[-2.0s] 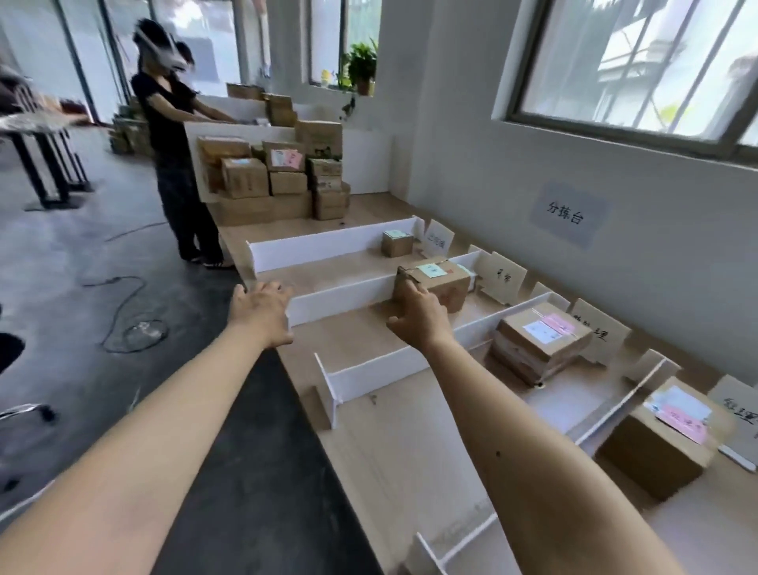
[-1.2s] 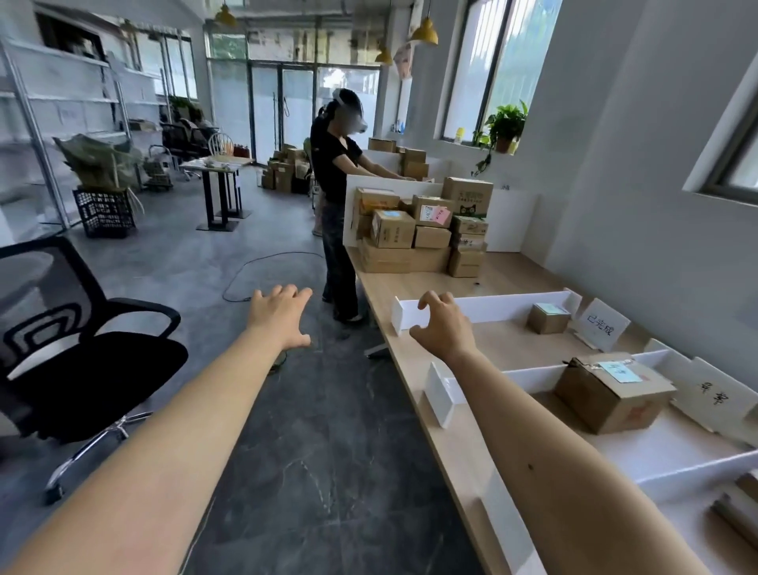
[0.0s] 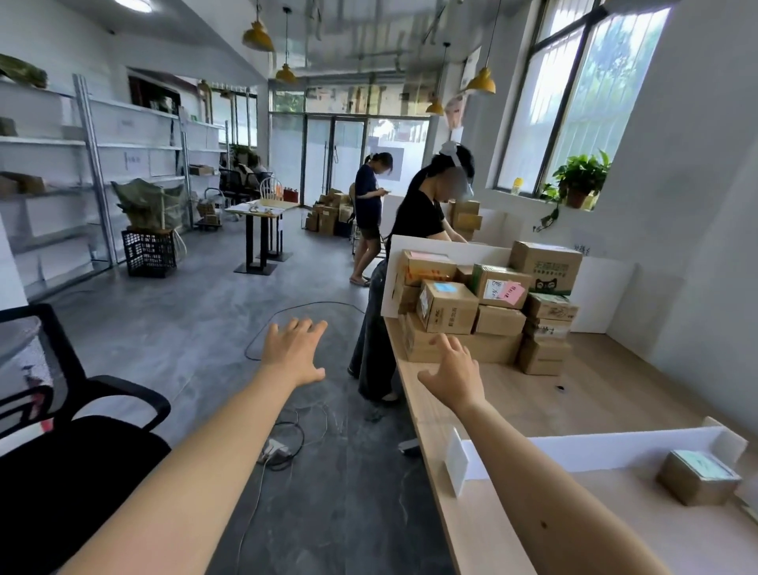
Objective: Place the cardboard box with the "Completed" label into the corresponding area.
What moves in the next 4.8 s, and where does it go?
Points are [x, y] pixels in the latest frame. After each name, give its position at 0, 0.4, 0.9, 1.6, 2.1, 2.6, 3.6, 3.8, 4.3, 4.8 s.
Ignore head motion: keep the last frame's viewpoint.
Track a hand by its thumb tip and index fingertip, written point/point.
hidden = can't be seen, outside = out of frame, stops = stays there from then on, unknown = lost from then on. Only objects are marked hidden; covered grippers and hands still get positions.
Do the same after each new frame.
cardboard box with pink Completed note and orange tape: [428, 267] [428, 267] [428, 267] [428, 267] [428, 267] [428, 267] [425, 266] [426, 264] [439, 245] [494, 273]
left hand: [328, 365]/[323, 313] [333, 345]/[328, 304] [335, 294]/[335, 264] [347, 287]/[346, 262] [385, 267]/[386, 248] [393, 269]/[394, 251] [404, 266]/[412, 251] [404, 270]/[415, 249] [414, 250]/[425, 233] [454, 282]/[470, 254]
right hand: [423, 371]/[429, 343] [407, 350]/[413, 329] [397, 299]/[403, 285] [394, 289]/[403, 278] [426, 269]/[437, 261] [421, 268]/[434, 258] [404, 267]/[425, 258] [406, 266]/[428, 255] [422, 255]/[438, 237] [461, 285]/[486, 267]

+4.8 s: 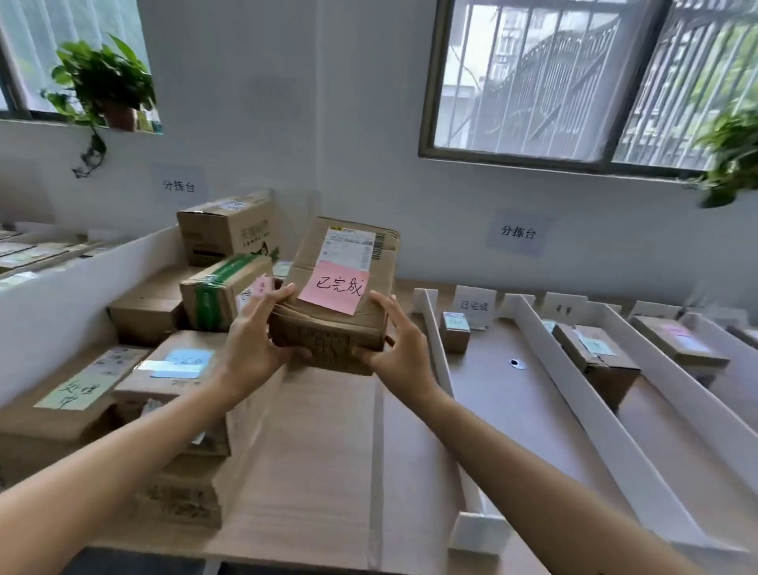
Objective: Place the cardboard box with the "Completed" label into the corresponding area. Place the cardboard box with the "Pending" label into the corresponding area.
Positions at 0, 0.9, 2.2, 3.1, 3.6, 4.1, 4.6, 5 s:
cardboard box with pink Completed note and orange tape: [336, 293] [557, 366] [495, 389] [487, 379] [478, 361] [473, 353] [475, 349] [478, 344]
left hand: [312, 355]/[296, 288] [562, 429]/[548, 362] [509, 401]/[495, 370] [496, 378]/[489, 357] [492, 354]/[482, 336] [485, 344]/[478, 328] [481, 334]/[477, 327] [425, 334]/[420, 312]
right hand: [352, 353]/[368, 296] [622, 438]/[631, 379] [545, 404]/[533, 373] [531, 369]/[520, 368] [525, 360]/[513, 348] [518, 347]/[509, 336] [514, 346]/[505, 326] [474, 322]/[473, 315]

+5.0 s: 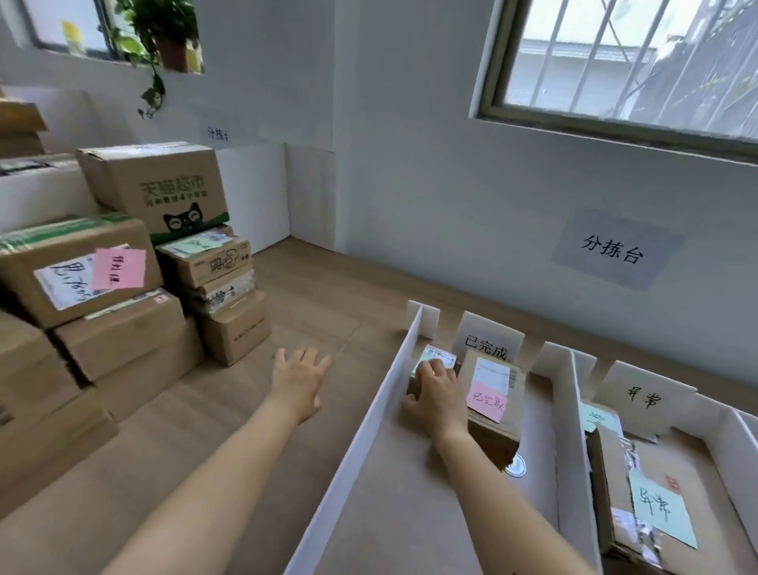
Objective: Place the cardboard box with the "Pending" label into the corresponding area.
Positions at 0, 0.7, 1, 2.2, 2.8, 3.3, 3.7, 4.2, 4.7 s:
left hand: [317, 388]/[328, 350] outside outside outside outside outside outside outside/[13, 215] outside/[40, 214]
right hand: [410, 393]/[418, 379] [2, 430]/[29, 372] outside outside outside outside outside/[5, 205] [75, 246]/[93, 222] [30, 287]/[78, 258]

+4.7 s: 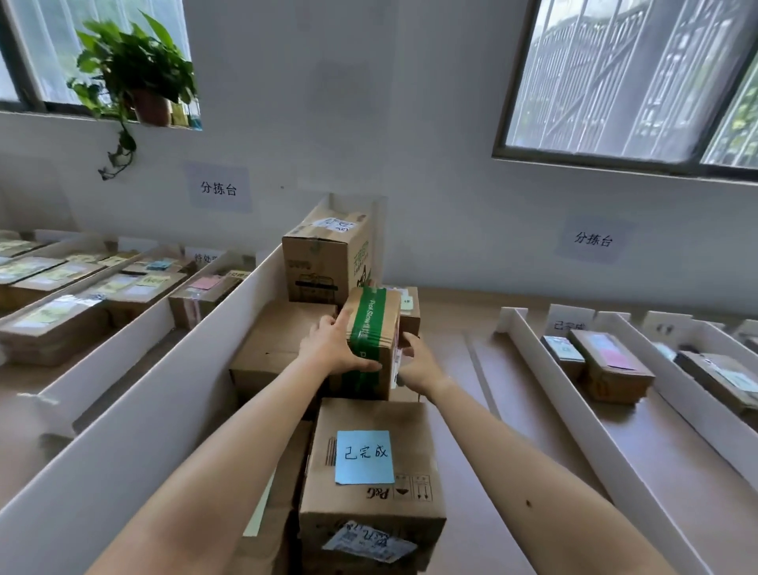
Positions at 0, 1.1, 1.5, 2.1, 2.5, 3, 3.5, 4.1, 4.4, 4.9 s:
cardboard box with green tape and pink Pending note: [368, 339] [413, 318] [481, 328] [664, 368] outside outside outside outside outside outside
left hand: [381, 366]/[348, 305] [397, 314]/[375, 305] [475, 328]/[447, 318] [685, 395]/[653, 347] outside outside outside outside outside outside
right hand: [390, 371]/[397, 335] [426, 360]/[439, 323] [496, 374]/[510, 335] [706, 434]/[714, 375] outside outside outside outside outside outside

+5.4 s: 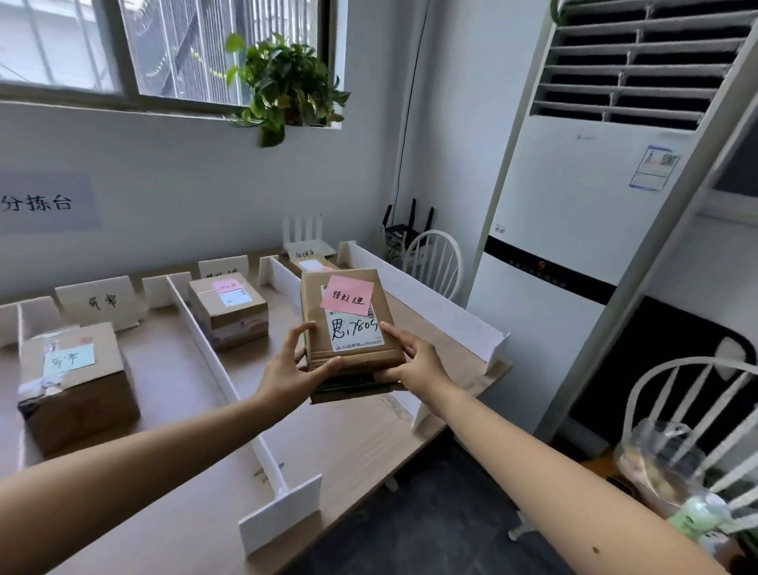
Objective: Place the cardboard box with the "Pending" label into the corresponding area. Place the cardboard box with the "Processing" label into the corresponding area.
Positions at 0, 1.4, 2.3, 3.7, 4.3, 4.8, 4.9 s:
cardboard box with green tape and pink Pending note: [349, 332] [333, 269] [314, 306] [285, 285] [280, 283] [290, 273] [290, 273]
left hand: [339, 361]/[319, 324] [337, 287]/[309, 274] [314, 329]/[296, 327] [289, 336]/[280, 316] [257, 321]/[251, 320] [141, 351]/[105, 328] [94, 380]/[45, 358]
right hand: [374, 377]/[377, 320] [354, 300]/[344, 272] [331, 336]/[319, 316] [301, 306]/[293, 296] [293, 297]/[288, 294] [223, 296]/[220, 289] [197, 305]/[194, 295]

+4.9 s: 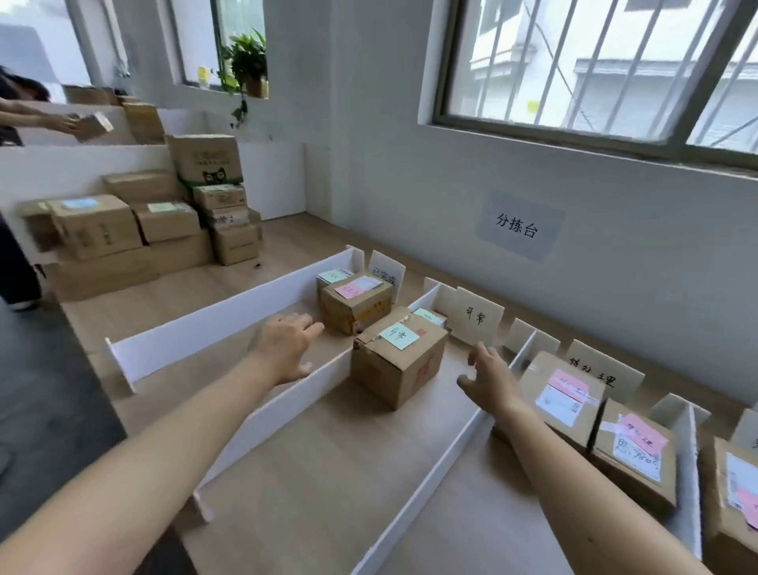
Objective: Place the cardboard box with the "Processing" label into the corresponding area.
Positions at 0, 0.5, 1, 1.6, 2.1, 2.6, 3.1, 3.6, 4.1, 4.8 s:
left hand: [319, 359]/[321, 321] outside outside outside outside outside outside outside [46, 182]/[49, 159] [118, 164]/[121, 148]
right hand: [462, 375]/[469, 363] [133, 320]/[144, 293] outside outside outside outside/[10, 196] outside/[11, 192] [44, 192]/[65, 179] [104, 173]/[120, 166] [155, 172]/[162, 168]

